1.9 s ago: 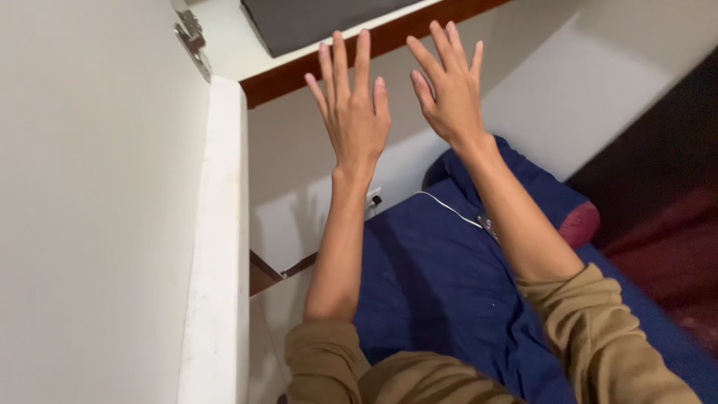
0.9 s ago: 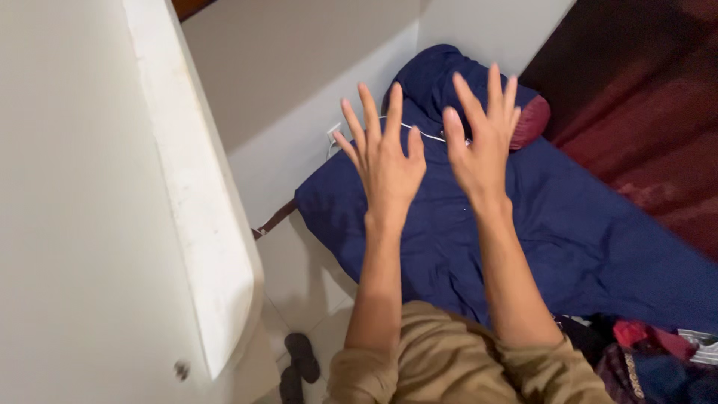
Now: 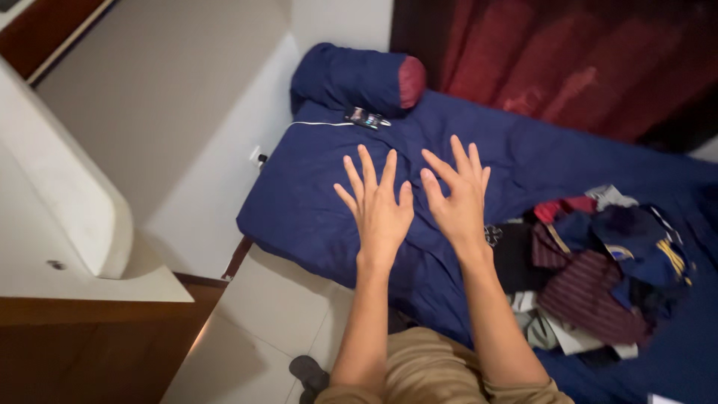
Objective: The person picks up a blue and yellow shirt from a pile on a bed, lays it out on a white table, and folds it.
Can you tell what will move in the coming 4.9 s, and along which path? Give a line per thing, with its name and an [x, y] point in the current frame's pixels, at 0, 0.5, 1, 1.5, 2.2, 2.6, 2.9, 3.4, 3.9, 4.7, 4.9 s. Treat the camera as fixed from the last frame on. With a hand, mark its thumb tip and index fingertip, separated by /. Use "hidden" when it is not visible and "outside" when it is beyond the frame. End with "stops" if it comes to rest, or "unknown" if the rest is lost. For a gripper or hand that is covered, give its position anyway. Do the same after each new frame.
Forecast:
navy blue and yellow long-sleeved shirt: [630, 244] [630, 244] [630, 244] [630, 244] [630, 244] [630, 244] [630, 244] [630, 244] [610, 274] [629, 281] [634, 283]
left hand: [409, 187]/[392, 151] [466, 257]/[461, 221] [485, 306]/[487, 270] [482, 297]/[491, 269] [547, 293]/[552, 264] [606, 318]/[606, 284] [605, 328]/[610, 295] [596, 318]/[601, 294] [591, 317]/[595, 299] [633, 304]/[641, 300] [636, 295]/[648, 295]
right hand: [423, 176]/[424, 152] [485, 257]/[496, 232] [496, 315]/[510, 295] [497, 327]/[516, 309] [600, 315]/[617, 296] [671, 333]/[684, 314] [659, 333]/[670, 314] [634, 324]/[644, 308] [618, 319]/[633, 302] [623, 323]/[652, 302] [632, 322]/[648, 305]

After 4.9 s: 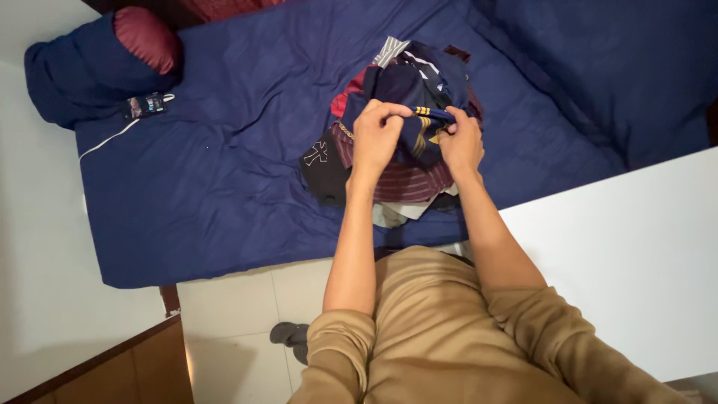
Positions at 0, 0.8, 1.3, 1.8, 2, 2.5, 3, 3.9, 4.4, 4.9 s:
navy blue and yellow long-sleeved shirt: [413, 99] [382, 115] [367, 117] [359, 115] [355, 115] [369, 136] [391, 166] [385, 228] [367, 249] [399, 302]
left hand: [396, 117]/[407, 110] [318, 148]/[315, 123] [320, 166]/[312, 146] [315, 192]/[327, 164] [318, 204]/[333, 171] [332, 195]/[340, 173] [401, 244]/[423, 221] [420, 325]/[421, 323] [393, 334]/[388, 331] [353, 327]/[355, 322]
right hand: [442, 133]/[449, 109] [389, 127]/[393, 123] [323, 161]/[328, 149] [351, 156]/[347, 166] [342, 168]/[350, 157] [375, 210]/[377, 193] [439, 289]/[435, 282] [467, 361]/[491, 343] [407, 370]/[409, 348] [438, 374]/[445, 362]

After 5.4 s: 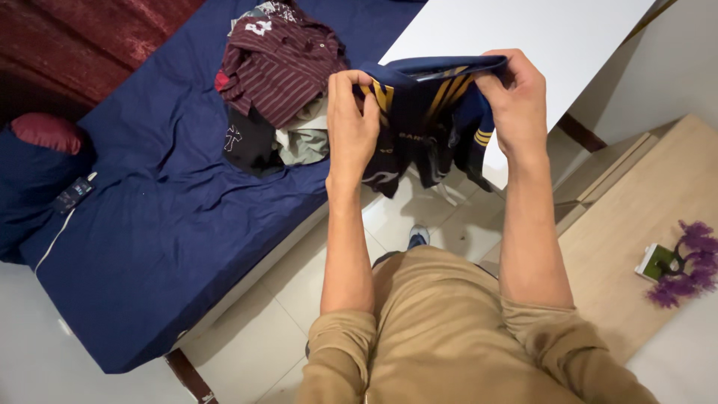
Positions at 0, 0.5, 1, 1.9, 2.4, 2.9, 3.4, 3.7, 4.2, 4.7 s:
navy blue and yellow long-sleeved shirt: [424, 121] [409, 144] [391, 184] [378, 194] [447, 189] [482, 151] [477, 99] [464, 94] [428, 110] [422, 119]
left hand: [367, 92]/[363, 78] [352, 123]/[359, 119] [383, 163]/[370, 140] [367, 170]/[375, 161] [438, 150]/[444, 142] [461, 106]/[466, 95] [450, 64]/[451, 50] [427, 69]/[430, 45] [323, 135]/[331, 122] [375, 125]/[352, 103]
right hand: [476, 71]/[478, 63] [444, 116]/[446, 112] [408, 166]/[411, 154] [414, 180]/[408, 174] [471, 163]/[461, 129] [475, 116]/[466, 96] [464, 130]/[451, 76] [457, 129]/[446, 92] [451, 120]/[443, 102] [429, 119]/[420, 101]

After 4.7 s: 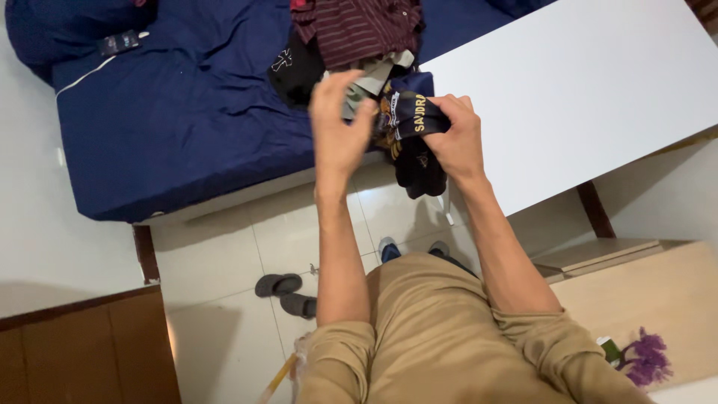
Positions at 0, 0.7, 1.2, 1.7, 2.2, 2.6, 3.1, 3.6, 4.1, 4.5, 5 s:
navy blue and yellow long-sleeved shirt: [415, 123] [388, 143] [385, 126] [430, 95] [490, 53] [559, 30] [623, 15] [573, 67] [556, 92] [546, 105] [541, 108]
left hand: [370, 106]/[358, 74] [381, 138]/[384, 112] [374, 119]/[378, 91] [416, 80]/[426, 45] [454, 45]/[470, 4] [494, 50]/[512, 8] [542, 71]/[568, 33] [513, 106]/[519, 75] [533, 122]/[523, 112] [522, 142]/[522, 126] [514, 140]/[509, 117]
right hand: [421, 127]/[421, 106] [392, 140]/[391, 109] [380, 148]/[383, 98] [428, 134]/[422, 99] [511, 68]/[514, 49] [602, 28]/[604, 3] outside [606, 77]/[598, 45] [566, 115]/[565, 85] [561, 136]/[559, 104] [554, 136]/[554, 108]

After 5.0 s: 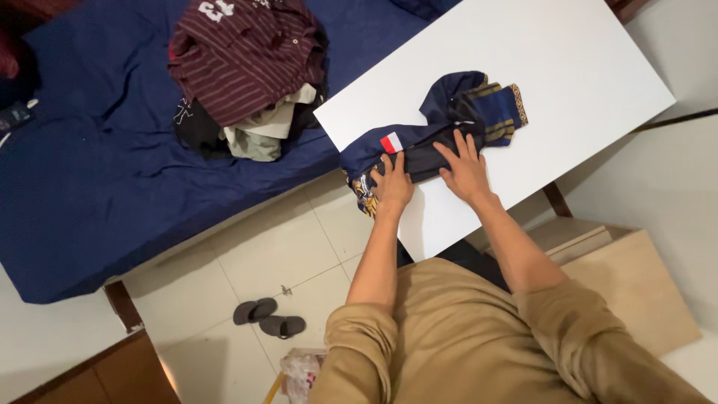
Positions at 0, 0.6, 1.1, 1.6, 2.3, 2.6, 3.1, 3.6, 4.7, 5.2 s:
navy blue and yellow long-sleeved shirt: [426, 144] [426, 140] [448, 125] [480, 109] [478, 106] [478, 101] [492, 88] [493, 87] [487, 126] [486, 150]
left hand: [408, 177]/[401, 153] [415, 170]/[406, 148] [447, 151]/[435, 131] [478, 118]/[461, 114] [468, 115]/[446, 112] [473, 117]/[451, 111] [478, 109]/[465, 102] [466, 124]/[459, 116] [460, 206]/[456, 202] [455, 222]/[451, 219]
right hand: [441, 172]/[436, 145] [444, 163]/[440, 137] [479, 142]/[472, 115] [548, 89]/[546, 63] [589, 74]/[579, 50] [592, 71]/[587, 48] [551, 79]/[540, 49] [536, 103]/[536, 96] [521, 168]/[498, 157] [505, 184]/[498, 177]

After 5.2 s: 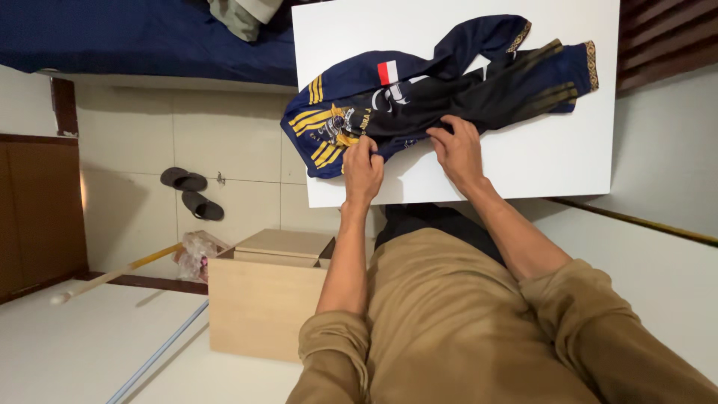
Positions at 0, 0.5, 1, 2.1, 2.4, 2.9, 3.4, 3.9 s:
navy blue and yellow long-sleeved shirt: [432, 98] [421, 103] [419, 109] [417, 122] stops
left hand: [375, 153]/[373, 149] [375, 166]/[377, 158] [381, 160]/[380, 159] [389, 169]/[381, 150] [428, 182]/[401, 162] [403, 211]/[399, 169] [367, 214]/[369, 179] [434, 193]/[391, 174]
right hand: [434, 141]/[431, 131] [426, 135]/[422, 110] [421, 167]/[428, 163] [443, 179]/[432, 171] [455, 176]/[439, 159] [462, 167]/[441, 149] [471, 161]/[449, 147] [458, 173]/[436, 159]

